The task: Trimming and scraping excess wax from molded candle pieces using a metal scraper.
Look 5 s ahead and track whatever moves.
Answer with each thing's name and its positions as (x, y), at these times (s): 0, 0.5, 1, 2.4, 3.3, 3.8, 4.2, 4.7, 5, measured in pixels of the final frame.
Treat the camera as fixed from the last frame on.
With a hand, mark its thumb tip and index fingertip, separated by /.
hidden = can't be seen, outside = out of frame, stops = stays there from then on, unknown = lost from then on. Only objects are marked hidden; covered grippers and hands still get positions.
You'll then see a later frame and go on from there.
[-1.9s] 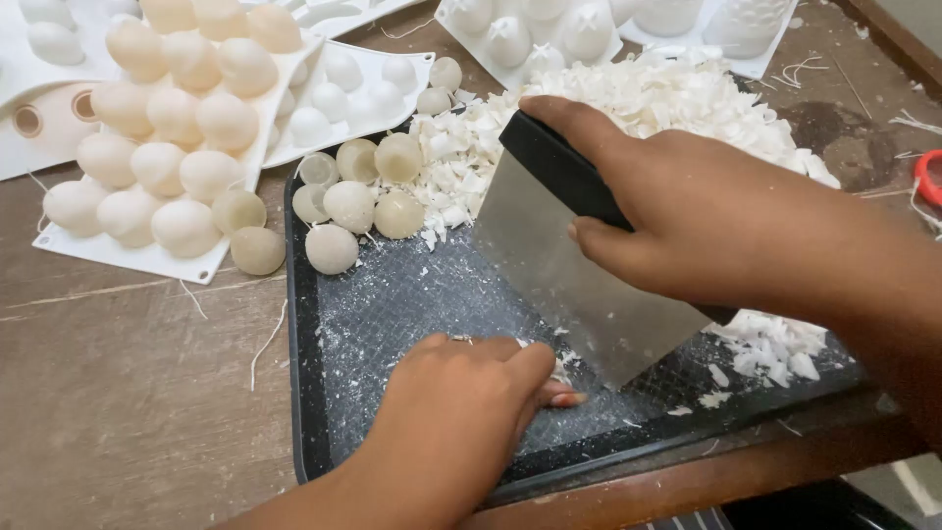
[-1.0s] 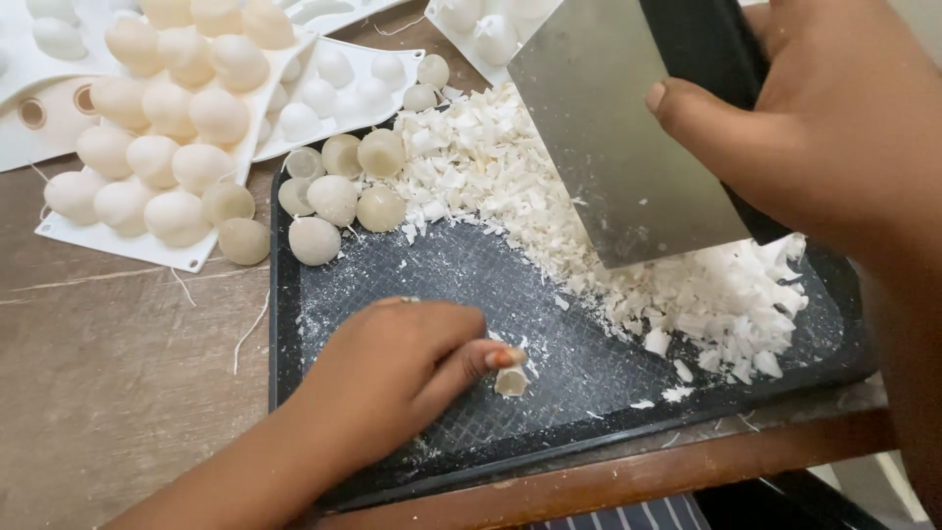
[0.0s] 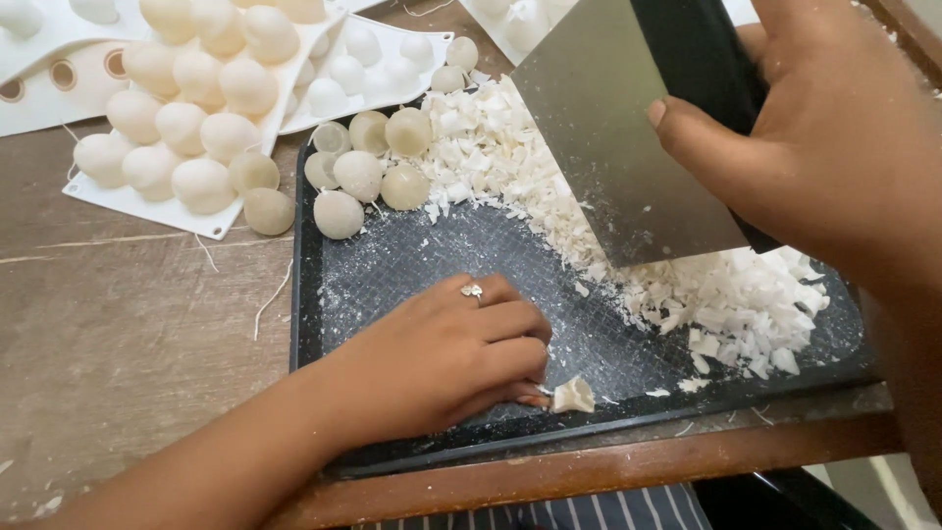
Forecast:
metal scraper with black handle: (640, 125) (639, 140) (583, 223) (567, 215) (535, 229) (485, 233) (466, 248) (560, 214) (540, 222)
small molded wax candle piece: (571, 395) (555, 363) (545, 349) (555, 353) (557, 345) (558, 344) (559, 344) (559, 343) (556, 336)
left hand: (536, 406)/(525, 380) (520, 388)/(510, 369) (513, 369)/(505, 358) (497, 387)/(513, 368) (512, 386)/(523, 359) (518, 395)/(529, 352) (529, 415)/(539, 362) (526, 381)/(528, 362) (525, 383)/(531, 354)
right hand: (666, 116)/(683, 16) (676, 118)/(691, 7) (608, 234)/(572, 62) (585, 233)/(530, 65) (553, 268)/(490, 103) (531, 283)/(452, 140) (523, 300)/(435, 155) (584, 241)/(535, 53) (580, 261)/(516, 85)

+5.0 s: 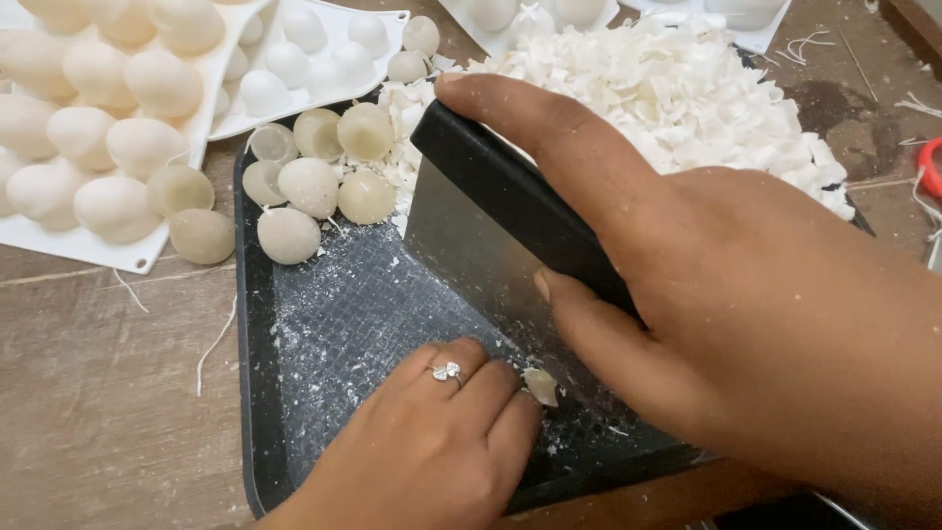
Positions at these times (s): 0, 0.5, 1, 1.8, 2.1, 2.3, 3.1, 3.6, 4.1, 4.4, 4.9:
metal scraper with black handle: (515, 258) (479, 270) (578, 192) (540, 231) (540, 253) (525, 266) (431, 282) (405, 320) (548, 200) (544, 186) (497, 227)
small molded wax candle piece: (540, 386) (538, 395) (544, 400) (545, 395) (549, 404) (555, 413) hidden hidden (476, 343) (473, 332) (487, 338)
left hand: (508, 447)/(513, 409) (508, 458)/(519, 410) (521, 461)/(519, 439) (499, 425)/(509, 402) (509, 425)/(520, 398) (513, 436)/(520, 405) (505, 460)/(512, 418) (534, 512)/(526, 435) (453, 358)/(450, 345) (448, 335)/(439, 328) (457, 358)/(459, 337)
right hand: (566, 303)/(475, 84) (517, 314)/(427, 136) (626, 213)/(576, 4) (591, 267)/(513, 22) (575, 283)/(502, 45) (570, 305)/(494, 75) (531, 365)/(409, 174) (509, 373)/(354, 216) (584, 222)/outside (584, 205)/outside (533, 252)/(497, 26)

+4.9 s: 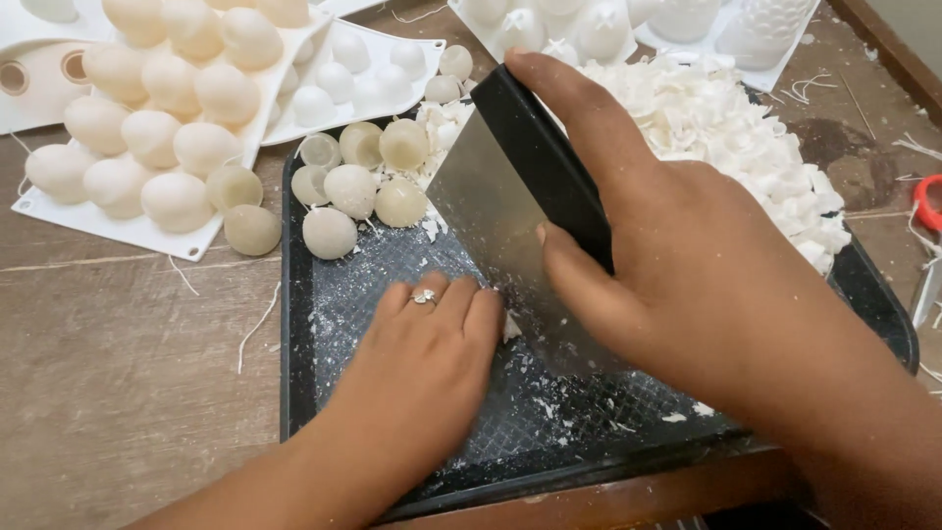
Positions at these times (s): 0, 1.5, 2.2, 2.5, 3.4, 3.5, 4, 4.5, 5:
metal scraper with black handle: (530, 221) (539, 238) (487, 245) (522, 249) (576, 210) (570, 211) (539, 231) (509, 265) (588, 257)
small molded wax candle piece: (509, 328) (510, 330) (512, 342) (508, 335) (534, 346) (521, 339) (518, 343) (516, 347) (513, 351)
left hand: (482, 344)/(484, 326) (490, 358)/(485, 344) (473, 362)/(483, 340) (474, 359)/(483, 341) (487, 366)/(510, 352) (485, 359)/(498, 344) (486, 362)/(499, 351) (487, 364)/(507, 352) (523, 380)/(484, 348)
right hand: (559, 244)/(541, 59) (558, 234)/(527, 65) (518, 245)/(455, 101) (540, 238)/(486, 87) (586, 212)/(578, 34) (586, 215)/(573, 40) (557, 251)/(533, 52) (519, 254)/(457, 116) (585, 252)/(564, 95)

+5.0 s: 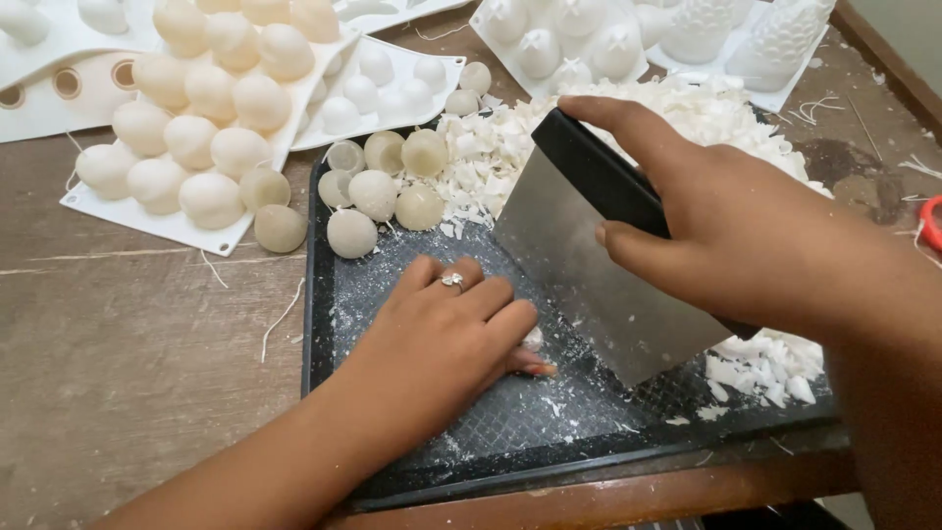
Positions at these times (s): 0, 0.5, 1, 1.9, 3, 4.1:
metal scraper with black handle: (603, 250) (583, 249) (559, 258) (585, 250) (553, 274) (546, 265)
left hand: (540, 366)/(504, 335) (510, 340)/(515, 331) (506, 338)/(508, 333) (520, 352)/(502, 335) (503, 345)/(505, 339) (504, 343)/(517, 333)
right hand: (601, 245)/(583, 103) (583, 247)/(567, 86) (568, 261)/(530, 112) (609, 251)/(574, 96) (555, 264)/(515, 124) (554, 271)/(520, 111)

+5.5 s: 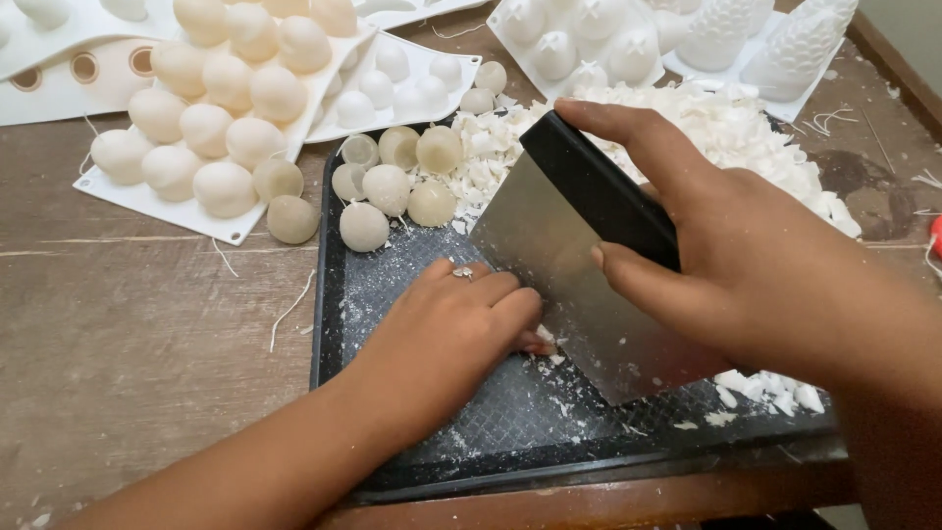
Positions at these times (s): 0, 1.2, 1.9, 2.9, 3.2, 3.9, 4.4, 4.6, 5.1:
metal scraper with black handle: (589, 262) (578, 269) (645, 237) (632, 234) (630, 296) (495, 321) (648, 264) (688, 222) (492, 400)
left hand: (535, 348)/(516, 338) (502, 341)/(515, 330) (485, 343)/(498, 331) (498, 299)/(484, 292) (482, 273)/(460, 273) (410, 195)/(382, 212) (441, 226)/(413, 234) (445, 227)/(418, 237) (418, 197)/(394, 215)
right hand: (591, 264)/(578, 104) (598, 270)/(568, 127) (655, 228)/(648, 97) (627, 223)/(629, 72) (590, 281)/(576, 140) (526, 329)/(507, 169) (658, 259)/(627, 122) (718, 210)/(708, 80) (550, 436)/(491, 335)

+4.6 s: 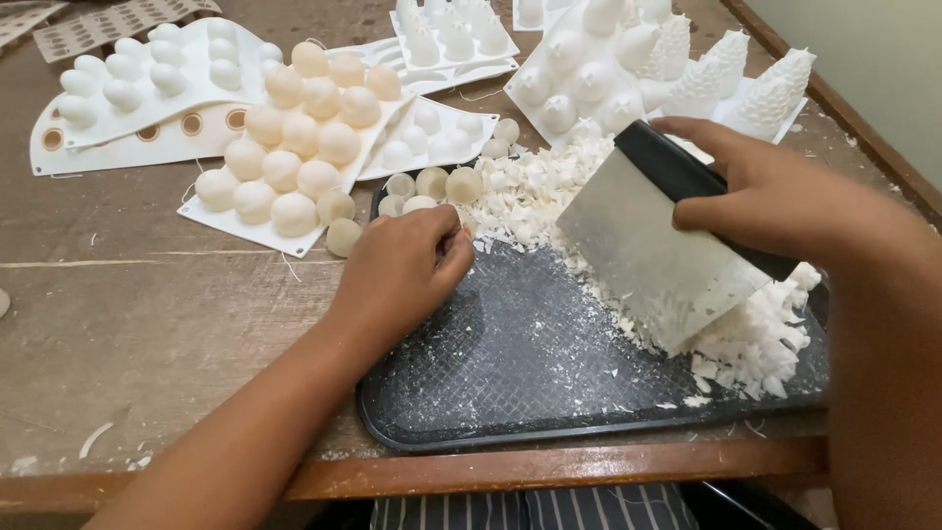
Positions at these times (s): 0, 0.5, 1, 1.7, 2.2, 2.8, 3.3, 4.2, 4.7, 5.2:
metal scraper with black handle: (665, 238) (504, 360) (592, 445) (570, 379) (575, 383) (581, 391) (588, 403) (588, 406) (588, 406) (595, 413)
left hand: (468, 237)/(447, 247) (447, 216)/(428, 231) (452, 220)/(434, 231) (451, 218)/(433, 232) (455, 220)/(439, 231) (457, 219)/(441, 229) (457, 220)/(441, 229) (461, 225)/(441, 240) stops
right hand: (684, 225)/(671, 128) (547, 382)/(503, 311) (670, 494)/(636, 434) (632, 436)/(575, 350) (647, 444)/(640, 401) (635, 463)/(632, 427) (600, 474)/(616, 444) (652, 403)/(690, 429) (636, 390)/(670, 414) (637, 496)/(579, 415)

